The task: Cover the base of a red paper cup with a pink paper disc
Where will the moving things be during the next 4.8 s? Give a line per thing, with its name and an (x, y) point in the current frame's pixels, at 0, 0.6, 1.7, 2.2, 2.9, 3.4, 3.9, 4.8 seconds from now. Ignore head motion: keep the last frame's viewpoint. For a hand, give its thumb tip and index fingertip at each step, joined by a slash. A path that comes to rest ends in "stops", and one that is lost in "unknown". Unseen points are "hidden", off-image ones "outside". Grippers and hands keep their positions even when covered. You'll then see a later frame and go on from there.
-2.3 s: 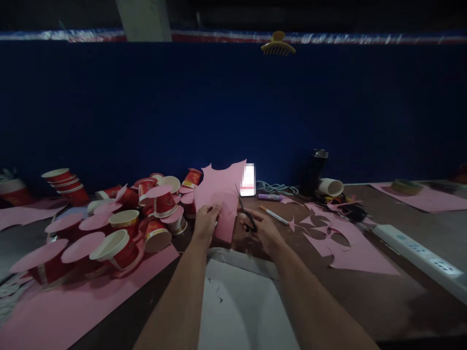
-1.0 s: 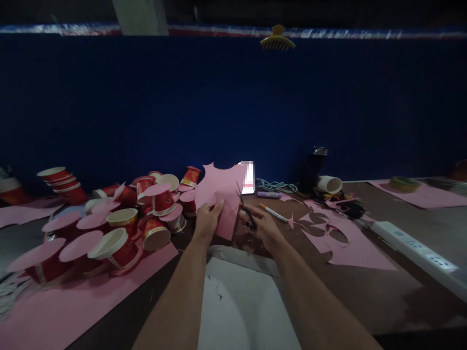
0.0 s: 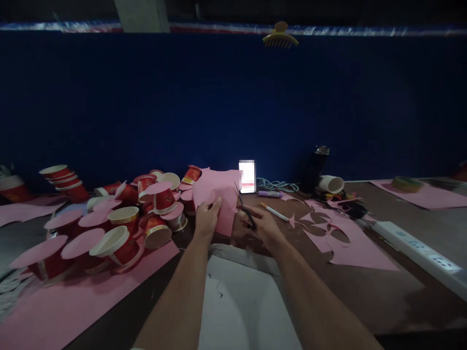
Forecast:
pink paper sheet with scalloped edges: (217, 193) (218, 194) (219, 193) (219, 192) (220, 192) (221, 191) (224, 191) (230, 190)
left hand: (222, 198)/(221, 205) (222, 198)/(221, 207) (222, 199)/(221, 206) (220, 198)/(216, 207) (220, 198)/(215, 207) (219, 199)/(212, 209) unknown

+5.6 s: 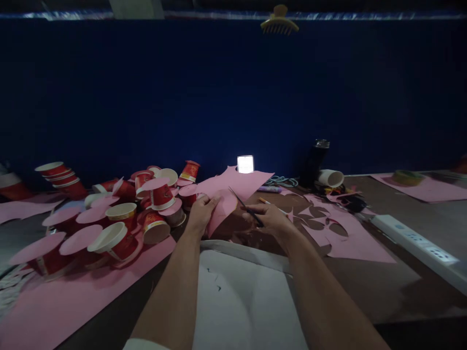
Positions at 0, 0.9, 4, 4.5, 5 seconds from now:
pink paper sheet with scalloped edges: (231, 186) (239, 189) (244, 190) (245, 190) hidden
left hand: (221, 197)/(215, 205) (223, 199)/(219, 203) (230, 196)/(229, 200) (231, 196)/(229, 199) unknown
right hand: (244, 215)/(239, 209) (245, 216)/(241, 211) (235, 208)/(233, 208) stops

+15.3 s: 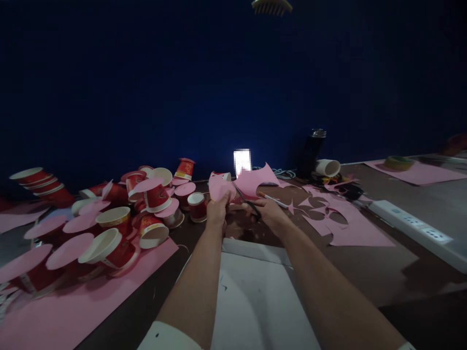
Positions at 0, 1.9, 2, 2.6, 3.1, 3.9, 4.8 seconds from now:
black-handled scissors: (247, 202) (252, 199) (262, 194) (260, 192) (253, 197) (241, 202) (243, 201)
pink paper sheet with scalloped edges: (253, 181) (266, 196) (266, 192) (286, 204) stops
pink paper disc cutout: hidden hidden (222, 186) (244, 192) (233, 190) (224, 187) (225, 189)
right hand: (242, 206)/(242, 210) (247, 199)/(248, 199) (257, 191)/(257, 193) (253, 196)/(255, 188) (245, 200)/(247, 195) (236, 208)/(234, 201) (237, 208)/(236, 200)

